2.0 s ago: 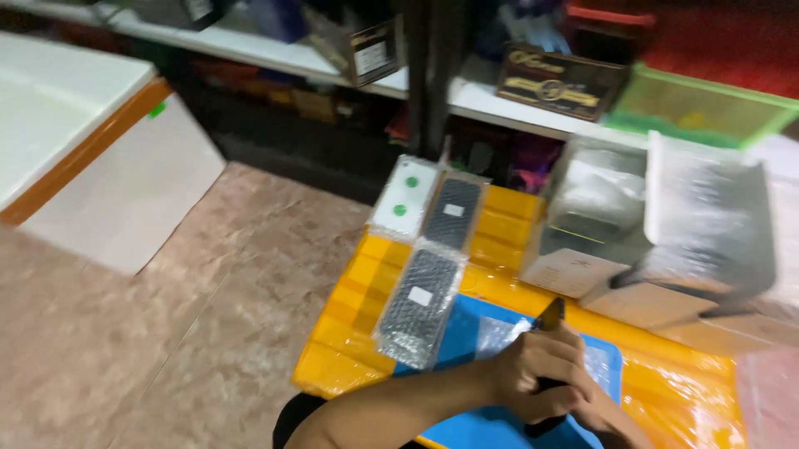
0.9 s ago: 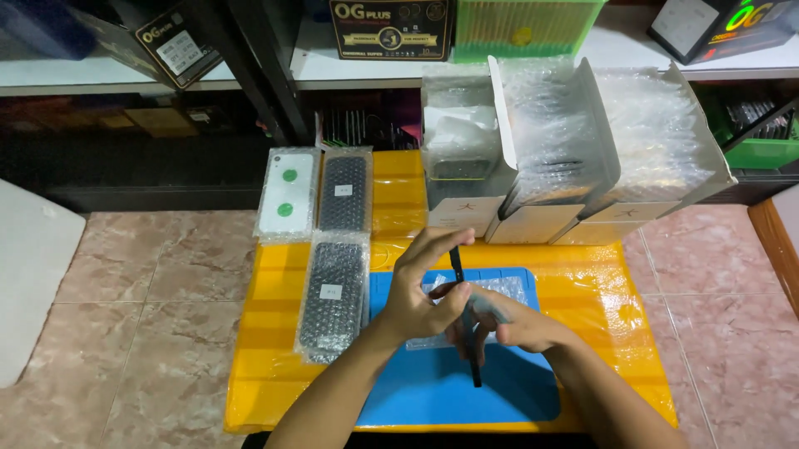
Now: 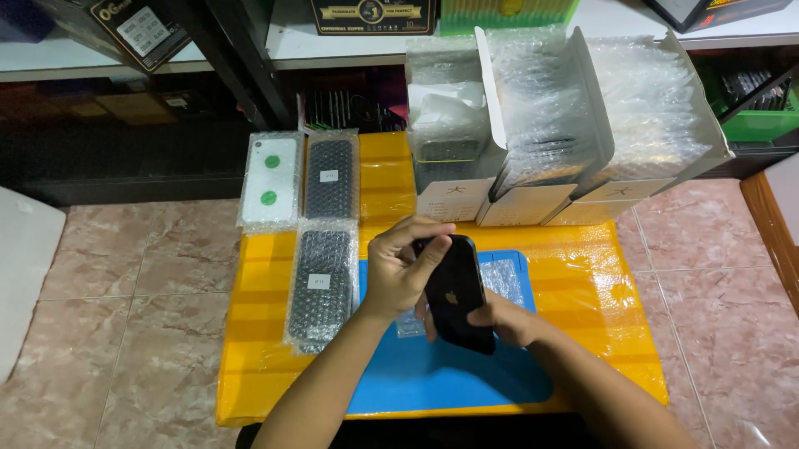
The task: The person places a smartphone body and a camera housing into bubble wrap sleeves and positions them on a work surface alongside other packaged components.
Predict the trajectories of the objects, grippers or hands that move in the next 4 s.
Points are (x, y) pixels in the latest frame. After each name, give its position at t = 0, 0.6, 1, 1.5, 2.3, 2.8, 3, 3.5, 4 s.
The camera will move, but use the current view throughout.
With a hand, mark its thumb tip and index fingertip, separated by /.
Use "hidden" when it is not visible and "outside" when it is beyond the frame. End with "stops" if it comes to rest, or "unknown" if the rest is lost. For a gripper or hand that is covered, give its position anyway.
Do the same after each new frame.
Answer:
dark blue phone back housing: (456, 294) (460, 274) (459, 279) (463, 285) (463, 292) (459, 289) (458, 284) stops
left hand: (451, 242)/(453, 230) (458, 253)/(444, 196) (442, 249)/(442, 201) (424, 248)/(441, 206) (442, 279)/(459, 240) (428, 254)/(453, 231) (429, 239)/(455, 226) (430, 237)/(456, 215) (445, 262)/(454, 223)
right hand: (452, 323)/(415, 299) (463, 289)/(452, 295) (461, 294)/(443, 294) (468, 310)/(432, 285) (469, 309)/(464, 315) (462, 300)/(468, 316) (465, 300)/(457, 297) (468, 295)/(444, 283) (466, 291)/(453, 284)

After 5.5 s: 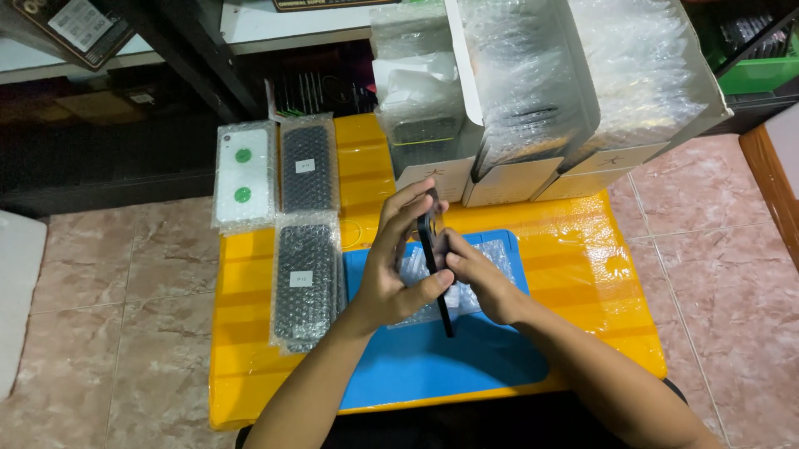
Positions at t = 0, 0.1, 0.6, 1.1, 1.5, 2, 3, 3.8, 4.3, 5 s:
dark blue phone back housing: (436, 268) (436, 268) (421, 267) (416, 256) (425, 267) (432, 259) (523, 212) (506, 256) (477, 264) (466, 264)
small clear parts packet: hidden hidden hidden hidden hidden hidden (446, 280) (454, 246) (481, 279) (471, 268)
left hand: (453, 275)/(432, 197) (454, 273)/(440, 210) (422, 246)/(428, 198) (376, 212)/(396, 179) (378, 220)/(410, 189) (384, 218)/(398, 185) (444, 278)/(437, 244) (440, 257)/(451, 251) (467, 279)/(481, 272) (461, 260)/(469, 259)
right hand: (446, 250)/(422, 245) (445, 246)/(408, 240) (417, 290)/(410, 217) (441, 247)/(422, 211) (441, 324)/(428, 222) (463, 276)/(435, 239) (550, 202)/(552, 173) (528, 244)/(463, 205) (500, 205)/(463, 222) (472, 235)/(480, 186)

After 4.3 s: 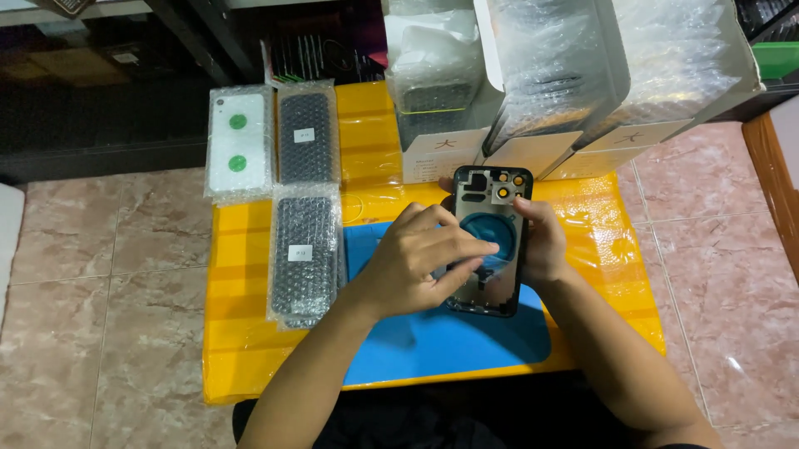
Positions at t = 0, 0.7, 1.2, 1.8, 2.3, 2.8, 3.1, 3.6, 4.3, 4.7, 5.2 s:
dark blue phone back housing: (488, 241) (475, 241) (538, 204) (574, 188) (609, 181) (572, 183) (514, 198) (493, 208) (447, 222) (410, 247) (421, 244)
clear bubble wrap sleeve: (483, 266) (483, 266) (483, 266) (462, 263) (460, 246) (452, 245) (443, 245) (450, 240) (442, 229) (394, 247) (402, 244)
small clear parts packet: (494, 256) (480, 245) (539, 197) (580, 185) (619, 183) (577, 183) (517, 191) hidden hidden hidden hidden
left hand: (480, 255)/(495, 248) (472, 236)/(480, 235) (428, 226)/(449, 203) (498, 292)/(477, 215) (502, 262)/(479, 194) (501, 266)/(464, 179) (501, 263)/(456, 175) (499, 258)/(451, 173) (489, 248)/(439, 169) (401, 199)/(407, 167) (393, 186)/(381, 154)
right hand: (516, 179)/(475, 196) (481, 211)/(492, 160) (561, 183)/(610, 146) (612, 185)/(674, 163) (649, 190)/(725, 182) (609, 182)/(672, 165) (546, 185)/(598, 165) (514, 185)/(557, 153) (472, 219)/(471, 197) (464, 232)/(455, 173) (454, 227)/(462, 162)

